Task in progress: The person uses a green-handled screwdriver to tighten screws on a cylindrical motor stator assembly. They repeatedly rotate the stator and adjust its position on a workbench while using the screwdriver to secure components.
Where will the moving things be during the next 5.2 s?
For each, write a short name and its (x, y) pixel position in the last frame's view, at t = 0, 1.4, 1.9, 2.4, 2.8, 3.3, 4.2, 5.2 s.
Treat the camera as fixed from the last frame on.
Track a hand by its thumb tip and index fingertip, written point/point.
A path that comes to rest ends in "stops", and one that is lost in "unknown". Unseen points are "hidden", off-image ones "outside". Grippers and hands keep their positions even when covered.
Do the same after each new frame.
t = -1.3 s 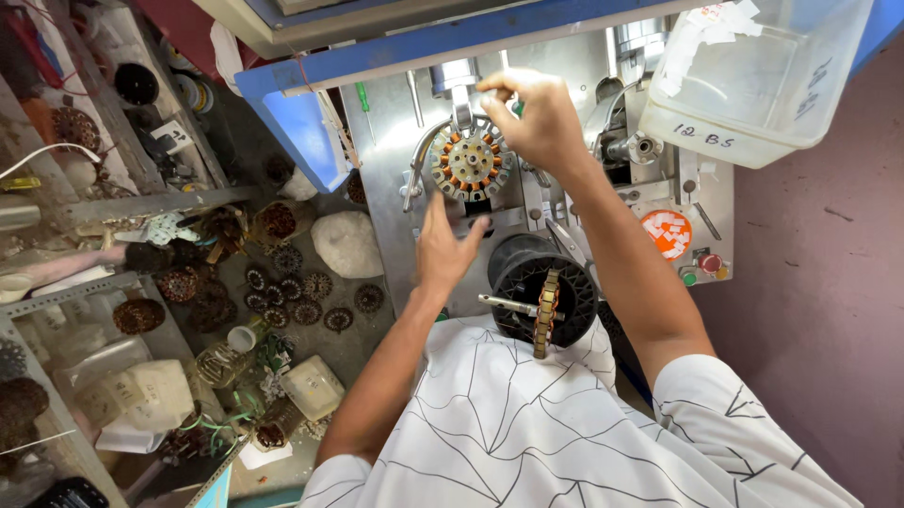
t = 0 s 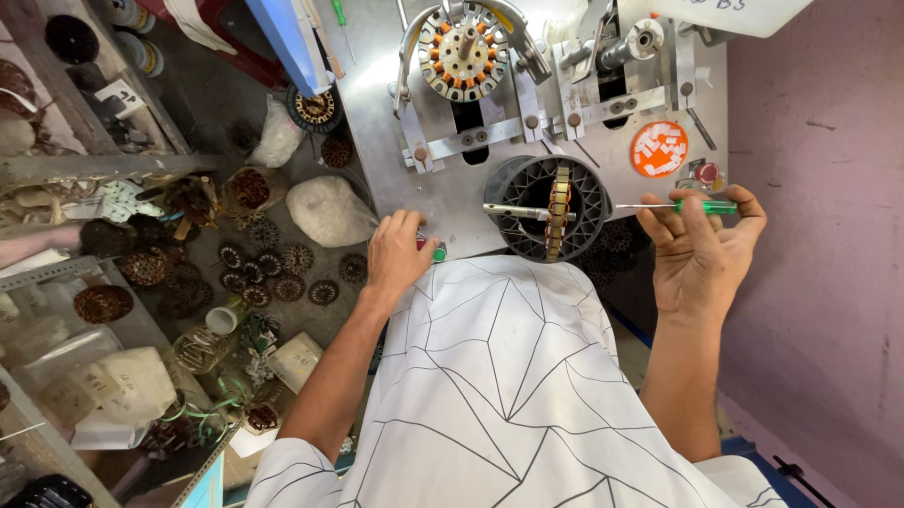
green-handled screwdriver: (686, 207) (642, 240) (666, 180) hidden hidden hidden (636, 233) (627, 239)
left hand: (436, 241)/(423, 222) (542, 214)/(574, 177) (541, 213)/(565, 181) (537, 222)/(564, 189) (537, 222)/(565, 191) (539, 215)/(561, 188) (585, 215)/(584, 200) (554, 220)/(557, 200)
right hand: (693, 198)/(730, 186) (621, 229)/(700, 239) (651, 174)/(660, 170) (643, 172)/(650, 168) (637, 176)/(645, 172) (637, 178)/(644, 168) (603, 211)/(611, 205) (595, 218)/(600, 214)

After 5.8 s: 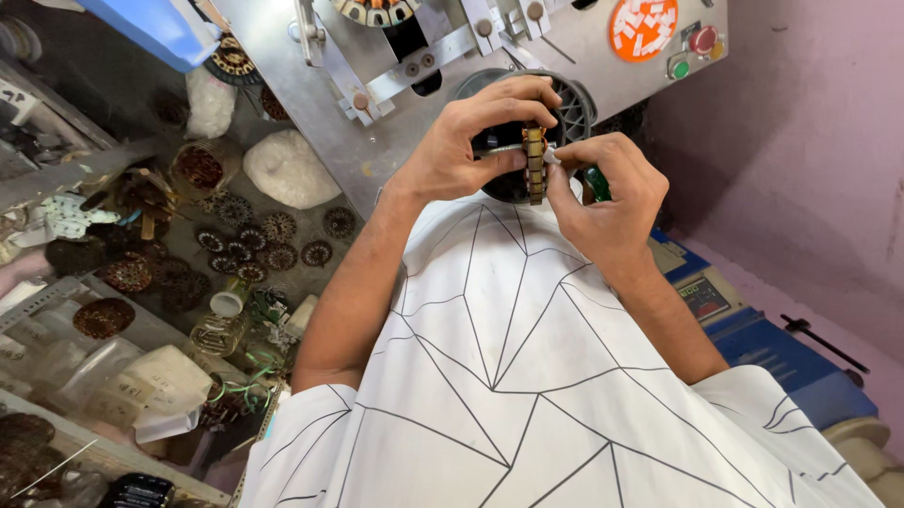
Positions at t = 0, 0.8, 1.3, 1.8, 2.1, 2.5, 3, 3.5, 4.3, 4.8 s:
green-handled screwdriver: (595, 183) (582, 177) (614, 141) (616, 130) (590, 153) (623, 141) (648, 134) (622, 188) (631, 155) (619, 119)
copper-wound stator with steel shaft: (535, 158) (536, 151) (538, 161) (545, 165) (537, 173) (525, 174) (520, 180) (531, 158) stops
black ribbed plastic spool: (534, 138) (534, 138) (536, 142) (535, 145) (529, 162) (526, 147) stops
left hand: (526, 166)/(548, 123) (528, 156)/(546, 125) (531, 167)/(547, 128) (528, 171)/(547, 129) (520, 178)/(540, 137) (525, 201)/(542, 102) (546, 206)/(566, 116) (521, 169)/(545, 102) (516, 164)/(543, 117) (522, 165)/(546, 129)
right hand: (558, 161)/(565, 154) (555, 158)/(556, 147) (561, 166)/(562, 144) (566, 162)/(572, 140) (551, 164)/(553, 150) (607, 139)/(633, 86) (641, 128)/(687, 101) (588, 179)/(677, 173) (594, 147)/(662, 151) (587, 128)/(651, 100)

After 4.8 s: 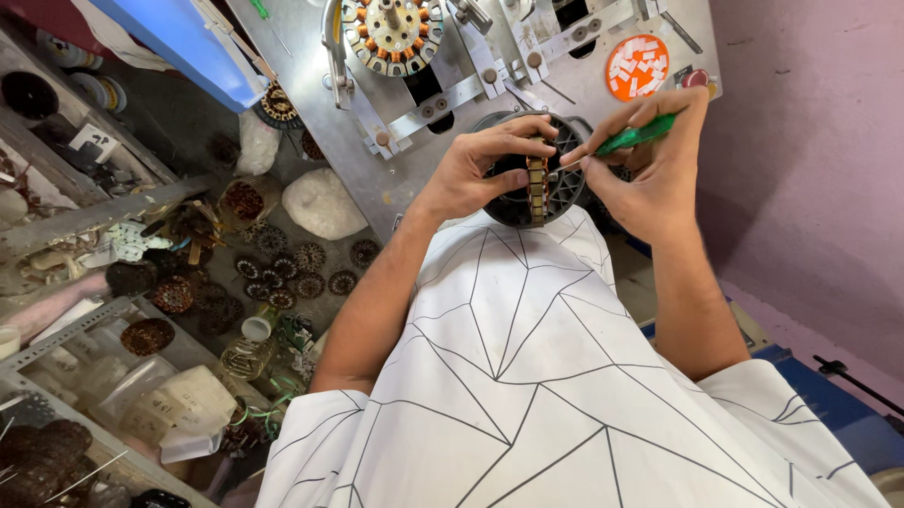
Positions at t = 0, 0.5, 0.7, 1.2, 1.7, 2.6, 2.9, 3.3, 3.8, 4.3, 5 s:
green-handled screwdriver: (613, 144) (675, 113) (679, 67) (648, 65) (668, 67) (603, 194) (590, 186) (617, 198) (600, 203) (588, 199) (612, 159)
copper-wound stator with steel shaft: (537, 183) (538, 191) (537, 189) (535, 190) (534, 188) (532, 209) (536, 184) (541, 176) stops
small white insulation piece: hidden hidden hidden hidden hidden (545, 181) (558, 178) (572, 175) (558, 171) (556, 167) hidden
left hand: (528, 187)/(549, 154) (528, 187)/(548, 154) (528, 187)/(547, 154) (527, 184)/(546, 154) (528, 174)/(542, 143) (532, 181)/(535, 172) (537, 184)/(542, 174) (528, 170)/(538, 126) (536, 178)/(556, 139) (537, 165)/(553, 138) (538, 180)/(555, 138)
right hand: (585, 153)/(640, 127) (648, 115)/(716, 88) (666, 37)/(659, 26) (629, 71)/(639, 59) (640, 61)/(652, 55) (556, 182)/(559, 172) (559, 178)/(560, 170) (576, 181)/(585, 171) (563, 177)/(571, 169) (561, 172)/(563, 165) (565, 176)/(569, 160)

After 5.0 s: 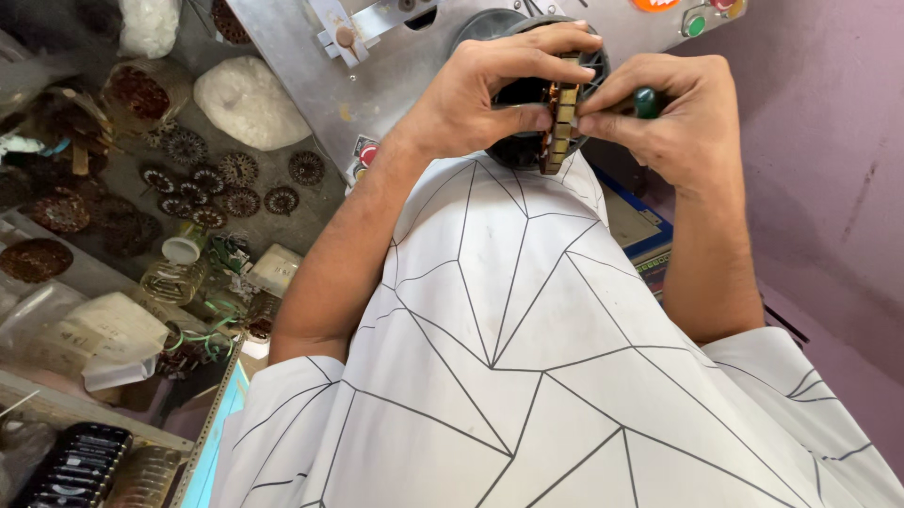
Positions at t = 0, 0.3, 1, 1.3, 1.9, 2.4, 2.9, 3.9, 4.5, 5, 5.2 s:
green-handled screwdriver: (644, 107) (636, 93) (620, 104) (614, 113) (610, 117) (613, 120) (631, 125) (612, 112) (667, 90) (658, 155) (633, 179)
copper-wound stator with steel shaft: (561, 124) (555, 121) (545, 110) (539, 110) (541, 108) (543, 110) (541, 110) (541, 127) (541, 104) (553, 107) (550, 121)
black ribbed plastic spool: (544, 99) (537, 93) (522, 96) (522, 96) (522, 96) (522, 96) (522, 96) (527, 105) stops
left hand: (551, 127)/(586, 75) (543, 128)/(580, 73) outside outside outside outside outside (524, 133)/(558, 88) (545, 192)/(573, 16) (549, 163)/(575, 41) (534, 126)/(573, 69)
right hand: (582, 123)/(592, 103) (575, 117)/(589, 101) (565, 116)/(574, 92) (559, 124)/(567, 101) (559, 125)/(567, 104) (559, 126)/(570, 105) (565, 136)/(573, 115) (557, 140)/(569, 120) (680, 72)/(735, 29) (619, 140)/(726, 146) (596, 159)/(680, 187)

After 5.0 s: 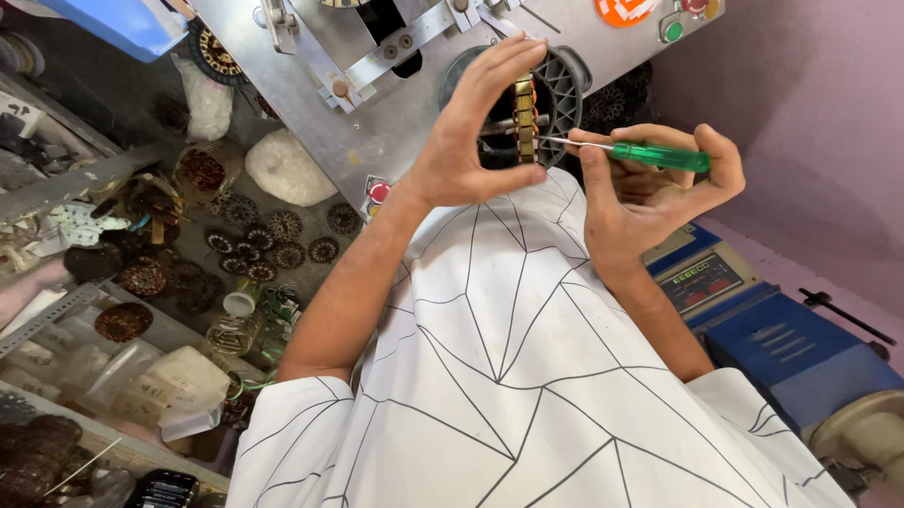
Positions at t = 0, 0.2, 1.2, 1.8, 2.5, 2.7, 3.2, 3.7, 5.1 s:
green-handled screwdriver: (629, 151) (606, 176) (628, 94) (737, 29) (690, 8) (642, 129) (621, 174) (623, 185) (589, 175)
copper-wound stator with steel shaft: (525, 121) (527, 135) (535, 146) (534, 147) (540, 149) (540, 172) (535, 175) (533, 152) (537, 141)
small white insulation piece: hidden hidden hidden hidden hidden (565, 113) (553, 153) (566, 157) (551, 134)
left hand: (534, 175)/(531, 60) (515, 142)/(538, 85) (529, 146)/(547, 104) (526, 150)/(546, 104) (530, 137)/(542, 92) (565, 128)/(562, 102) (542, 162)/(543, 152) (547, 172)/(559, 141) (537, 142)/(548, 118)
right hand: (592, 143)/(690, 134) (573, 164)/(648, 178) (585, 101)/(657, 68) outside (639, 5)/(658, 6) (578, 116)/(588, 99) (566, 150)/(571, 141) (579, 155)/(587, 140) (556, 149)/(557, 138)

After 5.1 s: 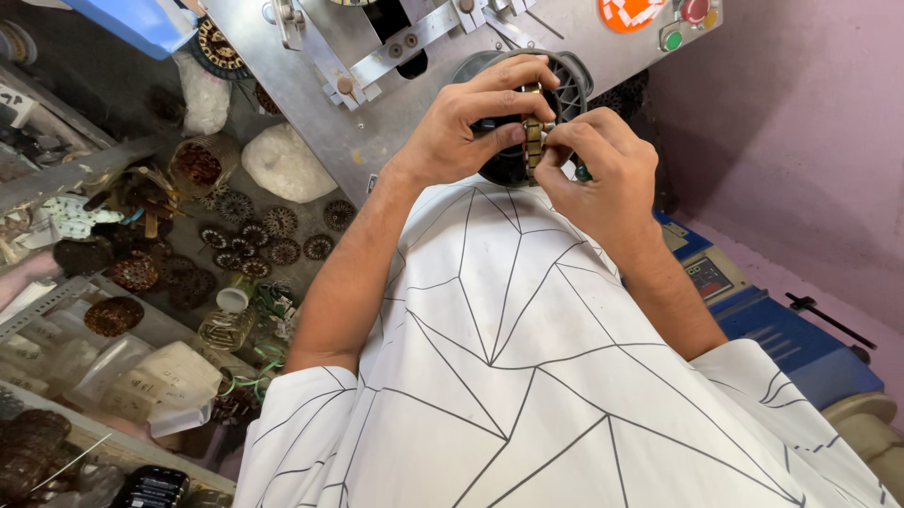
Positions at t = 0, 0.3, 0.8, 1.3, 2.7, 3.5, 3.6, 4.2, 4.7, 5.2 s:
green-handled screwdriver: (582, 171) (598, 140) (609, 112) (598, 131) (615, 145) (625, 78) (619, 96) outside hidden hidden
black ribbed plastic spool: (527, 119) (527, 119) (515, 126) (504, 123) (532, 123) stops
left hand: (532, 138)/(543, 115) (528, 140)/(545, 114) (521, 151)/(542, 108) (512, 144)/(527, 100) (532, 146)/(556, 103) (542, 138)/(558, 104) (541, 138)/(559, 102) (534, 141)/(560, 101) (534, 146)/(563, 105) (535, 139)/(562, 98)
right hand: (551, 145)/(552, 134) (548, 145)/(556, 131) (552, 142)/(558, 123) (551, 136)/(551, 120) (581, 143)/(634, 149) (596, 95)/(646, 53) (589, 105)/(634, 69) outside outside outside

